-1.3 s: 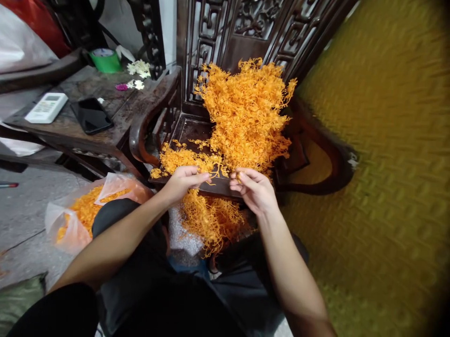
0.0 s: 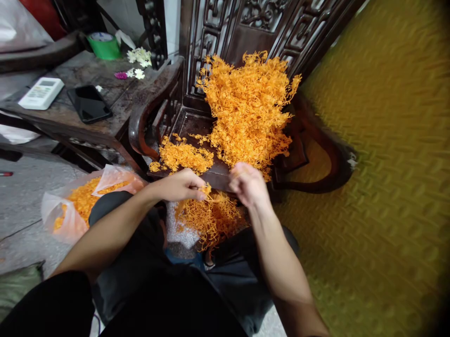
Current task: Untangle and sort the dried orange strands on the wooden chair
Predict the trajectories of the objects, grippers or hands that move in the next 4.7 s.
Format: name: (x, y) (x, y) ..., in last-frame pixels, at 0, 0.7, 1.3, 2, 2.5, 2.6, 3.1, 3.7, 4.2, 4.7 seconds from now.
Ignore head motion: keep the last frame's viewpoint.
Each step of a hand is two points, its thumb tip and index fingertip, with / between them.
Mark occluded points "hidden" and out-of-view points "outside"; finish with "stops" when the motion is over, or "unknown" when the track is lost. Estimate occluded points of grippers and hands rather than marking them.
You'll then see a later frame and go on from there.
branching dried orange sprig: (198, 198) (206, 194) (203, 193) (211, 187) (210, 177) (209, 173) (216, 178) (208, 193) (213, 172) (218, 186)
left hand: (208, 199)/(191, 199) (213, 189)/(202, 195) (219, 168)/(216, 172) (206, 143)/(212, 149) (225, 170)/(220, 163) (222, 168)/(214, 167) (225, 170)/(214, 180) (227, 192)/(219, 197) (225, 163)/(226, 160) (230, 189)/(217, 197)
right hand: (239, 166)/(243, 173) (211, 178)/(212, 189) (247, 163)/(243, 159) (249, 159)/(236, 169) (222, 174)/(219, 180) (223, 173)/(219, 173) (226, 173)/(220, 177) (240, 171)/(238, 175) (224, 183)/(220, 183) (219, 187)/(223, 158)

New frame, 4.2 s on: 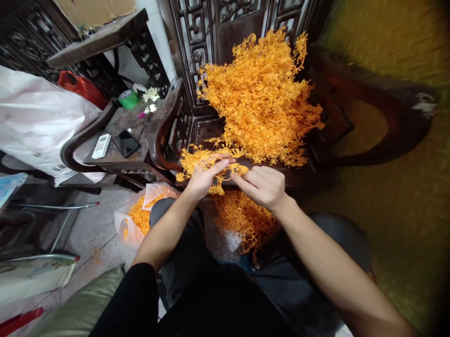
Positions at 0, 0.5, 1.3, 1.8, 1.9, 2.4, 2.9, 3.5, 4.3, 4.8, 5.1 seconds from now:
branching dried orange sprig: (221, 170) (229, 183) (226, 177) (224, 184) (224, 185) (221, 176) (221, 181) (221, 168) (190, 153) (192, 155) (232, 184)
left hand: (229, 160)/(232, 156) (243, 183)/(232, 193) (232, 165)/(229, 179) (238, 172)/(229, 180) (236, 174)/(228, 179) (224, 165)/(223, 157) (224, 167)/(217, 161) (227, 155)/(217, 149) (203, 143)/(194, 140) (216, 154)/(207, 149) (251, 204)/(263, 198)
right hand: (236, 178)/(231, 179) (229, 183)/(228, 156) (250, 151)/(241, 148) (229, 178)/(226, 173) (242, 170)/(240, 174) (246, 158)/(238, 161) (273, 139)/(270, 144) (220, 179)/(225, 163) (269, 144)/(273, 150) (226, 180)/(222, 196) (249, 155)/(242, 164)

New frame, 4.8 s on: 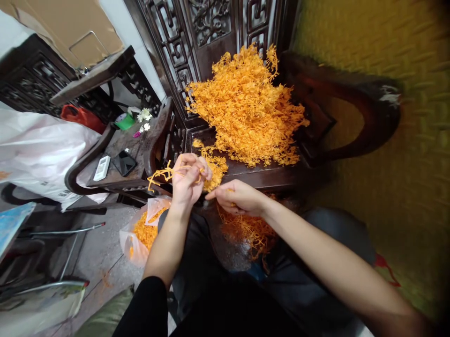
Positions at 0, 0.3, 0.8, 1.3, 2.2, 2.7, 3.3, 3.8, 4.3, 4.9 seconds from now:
branching dried orange sprig: (179, 170) (222, 193) (225, 191) (210, 179) (218, 188) (214, 187) (191, 179) (207, 179) (206, 179) (208, 184)
left hand: (199, 168)/(194, 163) (242, 210)/(251, 204) (217, 201)/(222, 174) (191, 156)/(197, 166) (228, 181)/(229, 180) (223, 177)/(223, 181) (201, 171)/(199, 171) (213, 169)/(210, 168) (220, 171)/(218, 170) (223, 188)/(215, 186)
right hand: (216, 189)/(215, 204) (234, 164)/(231, 172) (236, 172)/(240, 181) (234, 164)/(232, 170) (226, 176)/(223, 174) (226, 183)/(223, 169) (258, 148)/(262, 155) (225, 176)/(223, 173) (223, 182)/(219, 173) (222, 183)/(234, 185)

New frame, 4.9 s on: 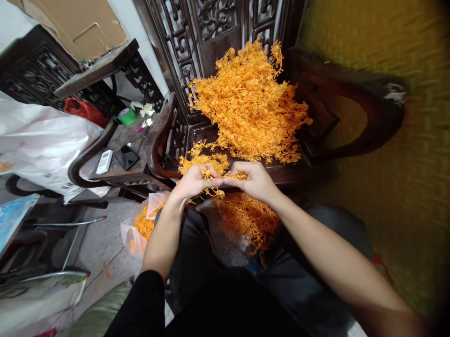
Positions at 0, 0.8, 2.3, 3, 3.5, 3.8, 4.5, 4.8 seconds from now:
branching dried orange sprig: (210, 178) (201, 170) (215, 182) (227, 185) (226, 189) (209, 183) (207, 177) (209, 180)
left hand: (224, 183)/(216, 180) (209, 163)/(205, 163) (224, 180)/(222, 158) (237, 171)/(229, 167) (238, 174)/(230, 173) (225, 175)/(218, 175) (205, 172)/(211, 155) (204, 168)/(210, 155)
right hand: (224, 178)/(235, 180) (223, 168)/(218, 165) (224, 175)/(216, 167) (225, 159)/(224, 162) unknown

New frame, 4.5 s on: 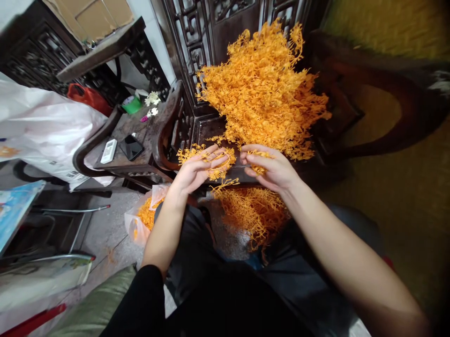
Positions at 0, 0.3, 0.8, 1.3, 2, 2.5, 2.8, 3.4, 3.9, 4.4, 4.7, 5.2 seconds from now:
branching dried orange sprig: (214, 170) (217, 173) (220, 172) (226, 165) (244, 179) (241, 179) (226, 176) (229, 179) (228, 176) (190, 144) (226, 181) (208, 177)
left hand: (213, 165)/(220, 147) (212, 161)/(219, 147) (214, 157)/(216, 144) (220, 157)/(223, 141) (235, 166)/(231, 166) (240, 161)/(233, 168) (223, 154)/(218, 165) (227, 172)/(229, 167) (228, 175)/(231, 167) (206, 146)/(206, 153) (234, 163)/(233, 165) (212, 150)/(212, 166)
right hand: (245, 159)/(245, 155) (249, 157)/(251, 169) (222, 175)/(219, 166) (228, 167)/(224, 164) (233, 167)/(231, 167) (240, 164)/(237, 166) (268, 143)/(268, 146) (226, 166)/(230, 155) (230, 172)/(234, 178) (237, 177)/(238, 181) (246, 156)/(242, 150) (255, 150)/(255, 157)

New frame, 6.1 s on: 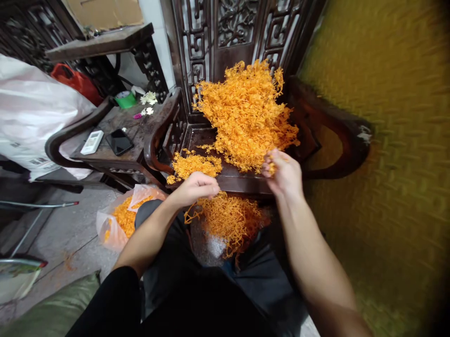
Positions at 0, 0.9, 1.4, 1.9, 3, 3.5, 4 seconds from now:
branching dried orange sprig: (204, 204) (207, 243) (206, 243) (231, 226) hidden hidden hidden
left hand: (225, 192)/(212, 202) (232, 251)/(230, 249) (233, 244)/(231, 243) (243, 228)/(249, 228) unknown
right hand: (262, 155)/(263, 160) (186, 172)/(187, 161) (199, 153)/(200, 142) (289, 181)/(284, 177) (224, 162)/(220, 153) (203, 144)/(205, 139) unknown

